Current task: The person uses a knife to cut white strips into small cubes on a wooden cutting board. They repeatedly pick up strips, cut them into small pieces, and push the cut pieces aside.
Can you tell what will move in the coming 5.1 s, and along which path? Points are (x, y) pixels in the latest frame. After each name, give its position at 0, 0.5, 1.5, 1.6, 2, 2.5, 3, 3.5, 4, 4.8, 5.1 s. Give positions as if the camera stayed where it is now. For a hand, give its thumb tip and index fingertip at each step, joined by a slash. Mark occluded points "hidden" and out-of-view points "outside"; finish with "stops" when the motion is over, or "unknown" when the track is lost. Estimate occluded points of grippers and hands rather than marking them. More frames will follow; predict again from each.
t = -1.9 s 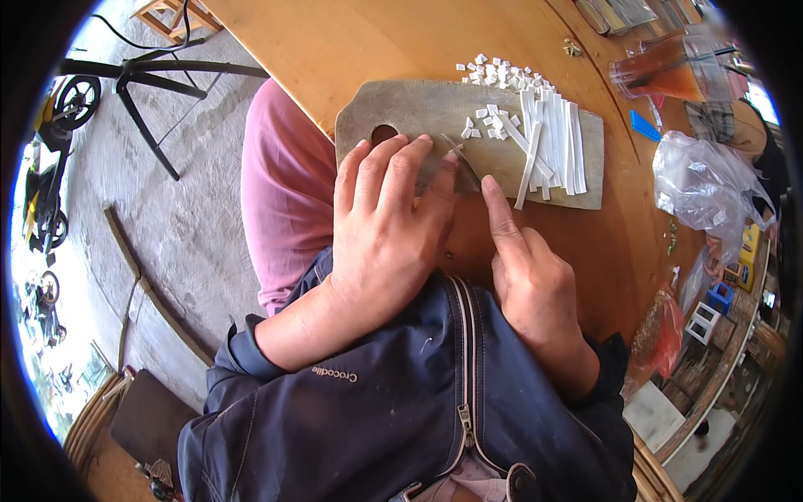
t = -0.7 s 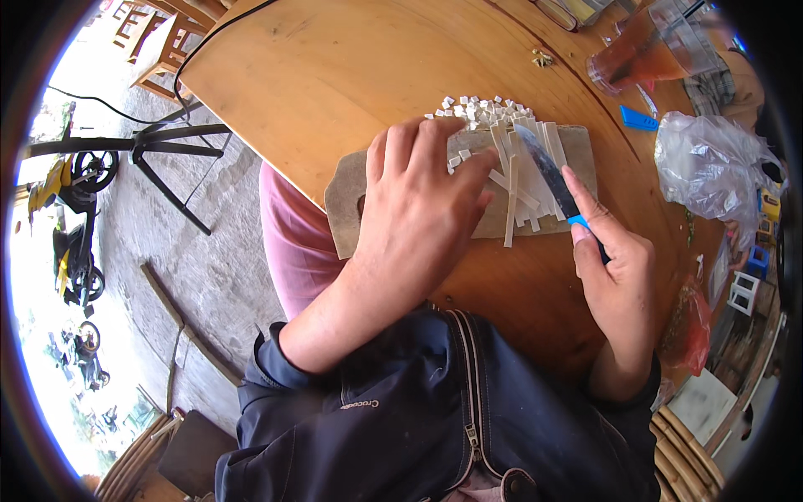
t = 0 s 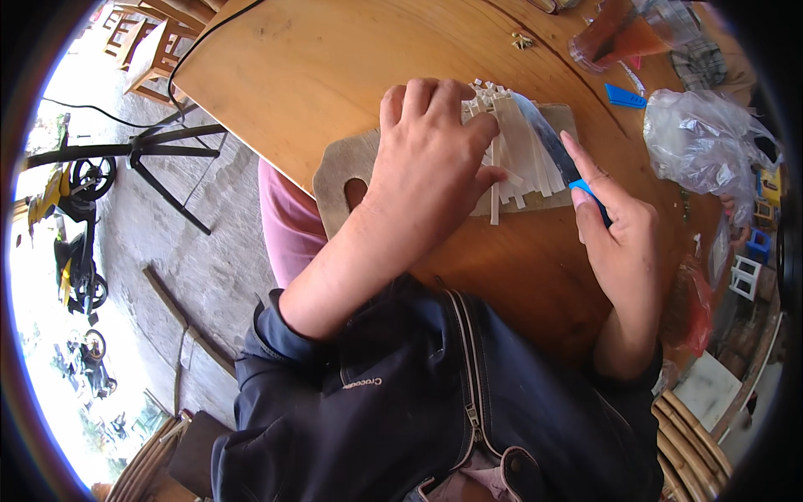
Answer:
knife with blue handle: (571, 173) (510, 195) (507, 206) (507, 206) (499, 202) (488, 202) (497, 207) (485, 206) (493, 213) (494, 212) (485, 221)
thin white strip: (496, 186) (466, 177) (416, 198) (418, 200) (436, 184) (439, 178) (434, 180) (412, 210) (409, 213) (425, 191) (402, 224)
left hand: (489, 169)/(492, 127) (437, 155)/(420, 148) (389, 222)/(368, 235) (388, 226)/(366, 234) (452, 233)/(444, 183) (451, 230)/(445, 179) (448, 237)/(438, 183) (447, 235)/(438, 181) (443, 242)/(432, 189) (438, 246)/(424, 191) (433, 247)/(424, 194)
right hand: (581, 196)/(567, 138) (525, 219)/(507, 166) (522, 235)/(506, 174) (522, 238)/(504, 176) (524, 236)/(493, 173) (518, 247)/(486, 185) (528, 249)/(497, 185) (520, 253)/(485, 192) (525, 254)/(492, 193) (521, 251)/(488, 189) (515, 257)/(479, 196)

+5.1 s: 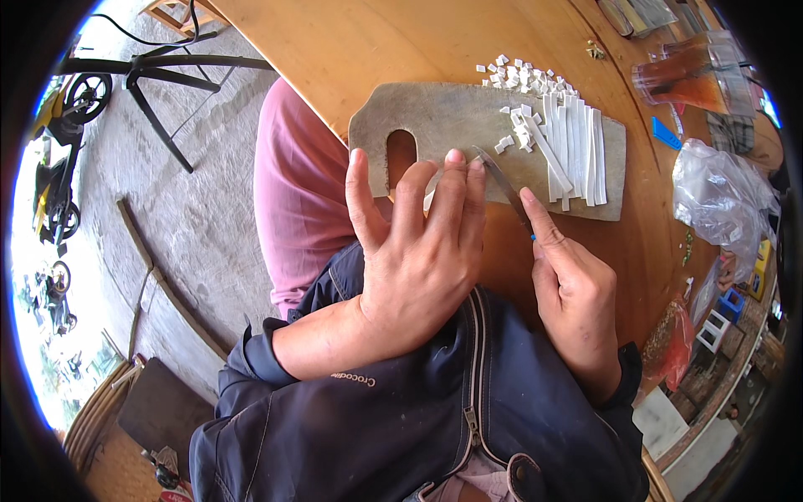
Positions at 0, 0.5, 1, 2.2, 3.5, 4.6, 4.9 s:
knife with blue handle: (522, 213) (517, 211) (522, 224) (542, 209) (526, 216) (512, 200) (530, 205)
thin white strip: (433, 196) (430, 194) (428, 199) (480, 152) (472, 168) (472, 164) (461, 172)
left hand: (457, 228)/(467, 168) (454, 228)/(463, 170) (450, 231)/(462, 174) (460, 192)/(475, 160) (454, 203)/(478, 168) (455, 215)/(472, 171) (445, 223)/(465, 179)
right hand: (539, 258)/(529, 186) (535, 261)/(523, 191) (542, 260)/(523, 196) (553, 242)/(544, 173) (548, 253)/(525, 192) (544, 250)/(517, 191) (550, 239)/(532, 184)

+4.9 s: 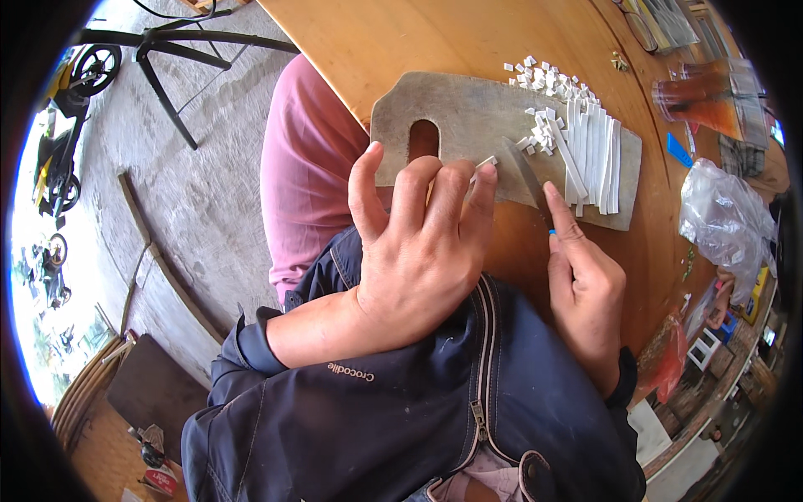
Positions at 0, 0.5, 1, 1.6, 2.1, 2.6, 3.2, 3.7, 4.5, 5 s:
knife with blue handle: (543, 208) (555, 206) (542, 210) (538, 209) (533, 213) (538, 220) (523, 205) (539, 225) (517, 202) (522, 224)
thin white strip: (479, 169) (492, 171) (505, 162) (498, 161) (490, 171) (486, 166) (491, 170) (488, 169) stops
left hand: (458, 219)/(483, 176) (471, 187)/(477, 171) (490, 178)/(492, 167) (474, 205)/(490, 168) (481, 211)/(487, 168) (471, 206)/(487, 166) (472, 213)/(489, 173) (473, 218)/(475, 181) (466, 227)/(480, 186) (457, 230)/(479, 187)
right hand: (560, 244)/(548, 188) (566, 248)/(562, 181) (552, 254)/(550, 183) (555, 247)/(545, 186) (546, 259)/(543, 190) (551, 262)/(548, 195) (543, 265)/(536, 198) (547, 263)/(546, 193) (537, 262)/(525, 194) (544, 263)/(528, 201)

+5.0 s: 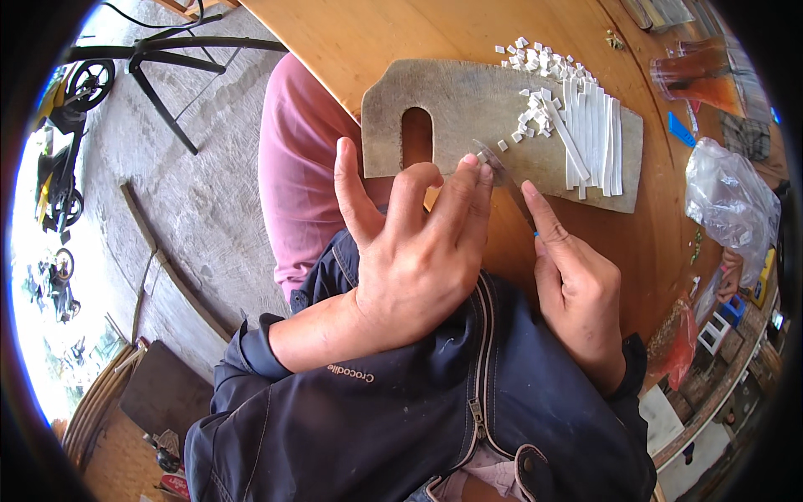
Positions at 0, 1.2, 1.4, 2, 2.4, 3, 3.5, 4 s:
knife with blue handle: (523, 208) (551, 203) (600, 188) (644, 183) (647, 181) (553, 185) (566, 186) (567, 185)
thin white strip: (481, 158) (498, 133) (497, 130) hidden hidden hidden hidden hidden
thin white strip: (567, 141) (567, 141) (567, 141) (585, 157) (572, 163) (553, 56) (507, 121) (496, 127)
left hand: (457, 218)/(476, 172) (467, 192)/(493, 132) (500, 175)/(537, 126) (554, 161)/(552, 156) (553, 135)/(556, 133) (481, 35)/(497, 27) (483, 120)/(478, 113) (481, 134)/(484, 118)
right hand: (548, 248)/(527, 185) (569, 238)/(556, 173) (604, 222)/(607, 156) (646, 205)/(654, 149) (649, 199)/(658, 145) (563, 217)/(557, 149) (575, 214)/(570, 151) (574, 208)/(572, 148)

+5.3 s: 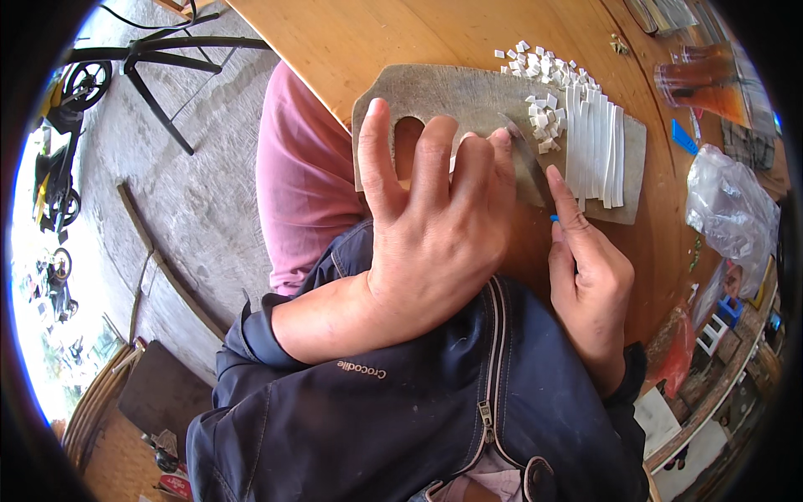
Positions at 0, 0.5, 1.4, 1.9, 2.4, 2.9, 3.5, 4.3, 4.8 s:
knife with blue handle: (546, 196) (543, 202) (541, 200) (531, 202) (539, 204) (516, 186) (518, 196) (540, 207) (548, 202)
thin white strip: (454, 162) (478, 143) (467, 153) (452, 166) (463, 152) (440, 166) (436, 166) (454, 172) (488, 144)
left hand: (475, 189)/(496, 141) (476, 192)/(491, 140) (463, 197)/(478, 147) (469, 205)/(479, 152) (460, 210)/(474, 154) (462, 210)/(472, 154) (456, 209)/(465, 156) (466, 212)/(470, 160) (471, 160)/(466, 147)
right hand: (559, 240)/(553, 166) (561, 247)/(554, 178) (563, 252)/(555, 181) (544, 262)/(541, 184) (556, 252)/(545, 184) (544, 259)/(527, 185) (543, 262)/(528, 191) (558, 247)/(548, 180) (562, 239)/(553, 171)

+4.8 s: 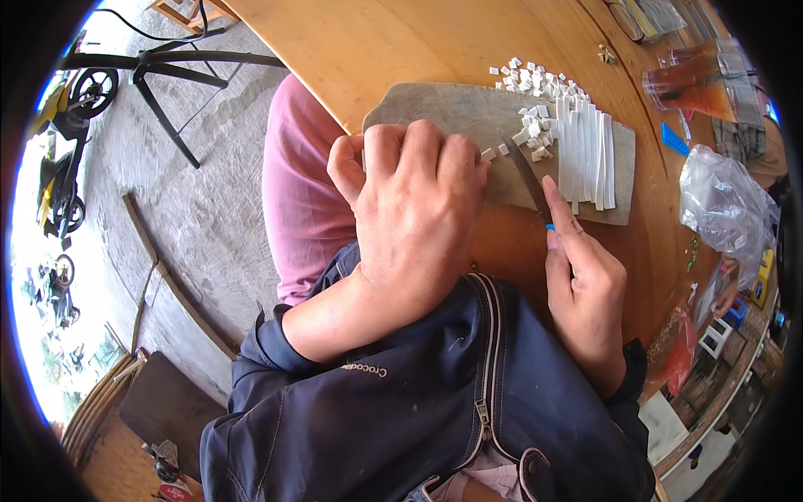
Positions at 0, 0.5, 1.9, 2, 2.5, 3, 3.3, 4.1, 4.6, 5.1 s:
knife with blue handle: (543, 208) (527, 211) (528, 214) (529, 214) (507, 206) (525, 216) (513, 216) (518, 216) (504, 216) (513, 224)
thin white strip: (486, 156) (473, 164) (468, 166) (467, 166) (468, 168) (461, 171) (466, 163) (466, 163) (465, 167) (457, 170)
left hand: (471, 171)/(465, 159) (469, 207)/(477, 170) (462, 215)/(465, 171) (459, 217)/(467, 171) (460, 216)/(468, 171) (450, 188)/(443, 171) (455, 180)/(445, 168) (450, 181)/(445, 172) (451, 187)/(447, 176) (432, 183)/(437, 174)
right hand: (558, 243)/(546, 179) (549, 252)/(532, 187) (549, 259)/(535, 190) (548, 258)/(535, 191) (527, 273)/(516, 200) (535, 267)/(533, 191) (538, 269)/(519, 197) (533, 266)/(521, 192) (526, 273)/(509, 202) (534, 255)/(514, 192)

